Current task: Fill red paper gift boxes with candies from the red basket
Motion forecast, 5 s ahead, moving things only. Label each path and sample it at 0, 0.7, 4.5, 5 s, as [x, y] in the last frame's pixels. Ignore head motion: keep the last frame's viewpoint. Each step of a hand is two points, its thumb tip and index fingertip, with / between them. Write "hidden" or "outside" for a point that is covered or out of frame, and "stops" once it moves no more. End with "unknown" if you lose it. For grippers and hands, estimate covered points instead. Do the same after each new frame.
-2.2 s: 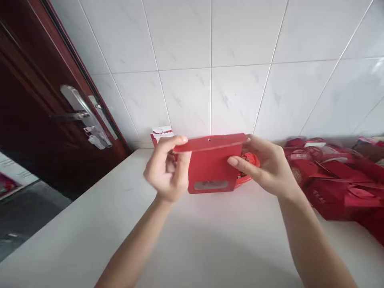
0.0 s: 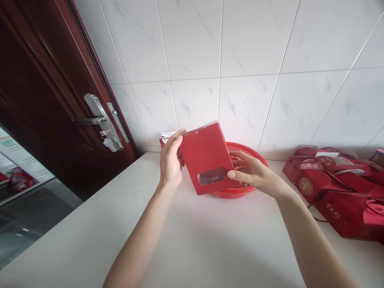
red paper gift box with window: [208, 158] [214, 164] [237, 152] [261, 127]
left hand: [181, 135]/[186, 132] [191, 139]/[191, 133] unknown
right hand: [227, 171]/[220, 155] [234, 175]/[220, 159] [271, 165]/[259, 150] [282, 150]/[273, 135]

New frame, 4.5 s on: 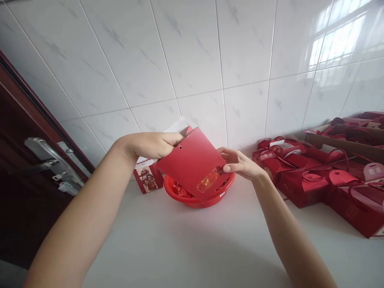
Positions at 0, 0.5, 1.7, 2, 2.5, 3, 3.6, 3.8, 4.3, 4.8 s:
red paper gift box with window: [195, 165] [203, 142] [209, 173] [209, 187] [205, 206] [216, 227] [219, 227] [219, 227] [219, 223] [219, 221]
right hand: [222, 169]/[215, 157] [226, 155]/[220, 144] [218, 155]/[214, 133] [215, 166]/[210, 153] [207, 172]/[201, 170] [228, 204]/[221, 194] [234, 208]/[241, 208] [234, 206]/[239, 212] [235, 207]/[237, 209] [233, 203]/[237, 207]

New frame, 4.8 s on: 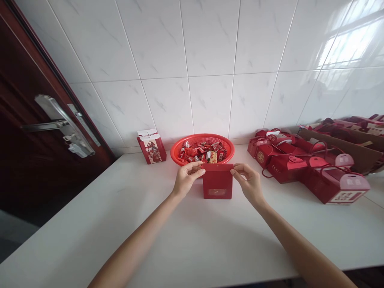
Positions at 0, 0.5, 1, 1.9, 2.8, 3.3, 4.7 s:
left hand: [206, 170]/[203, 163] [206, 170]/[204, 164] [205, 170]/[204, 166] [206, 168]/[206, 168] [212, 168]/[204, 178] [210, 169]/[209, 172] [207, 170]/[205, 162]
right hand: [231, 169]/[233, 173] [231, 169]/[231, 172] [230, 169]/[234, 174] [230, 169]/[228, 166] [233, 169]/[229, 169] stops

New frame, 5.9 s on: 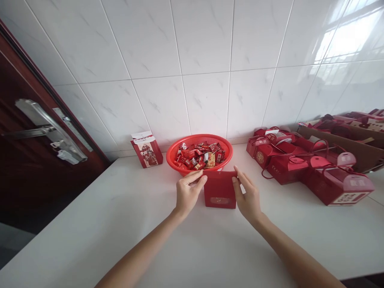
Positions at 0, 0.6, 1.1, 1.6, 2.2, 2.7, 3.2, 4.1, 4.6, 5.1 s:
red paper gift box with window: [220, 190] [225, 191] [226, 193] [228, 203] [226, 203] [226, 197] [224, 200] hidden hidden [374, 182]
left hand: [206, 177]/[204, 170] [211, 180]/[210, 178] [213, 178]/[209, 180] [213, 180]/[209, 184] [212, 179]/[208, 183] [212, 181]/[213, 184] [218, 189]/[220, 185] [227, 226]/[233, 233] stops
right hand: [235, 178]/[229, 166] [233, 178]/[233, 167] [232, 178]/[234, 179] [233, 180]/[237, 184] [236, 178]/[230, 185] [238, 177]/[234, 173] [229, 188]/[219, 179] unknown

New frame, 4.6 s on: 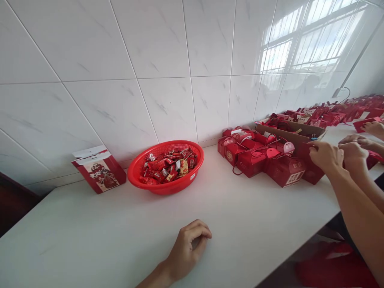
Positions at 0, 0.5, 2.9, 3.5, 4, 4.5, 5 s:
red gift box with couple illustration: [101, 171] [101, 171] [129, 213] [179, 215] [172, 215] stops
left hand: [205, 237]/[211, 243] [204, 238]/[213, 244] [93, 205]/[109, 205] [156, 223]/[167, 207] [138, 183]/[147, 183] [166, 189]/[172, 179] [163, 186]/[167, 177]

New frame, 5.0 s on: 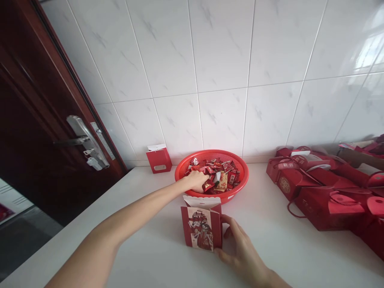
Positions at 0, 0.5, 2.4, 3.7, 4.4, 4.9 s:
left hand: [201, 191]/[206, 183] [208, 169]/[209, 159] [205, 188]/[202, 186] [214, 174]/[207, 171] [206, 164]/[206, 162] [195, 180]/[199, 177]

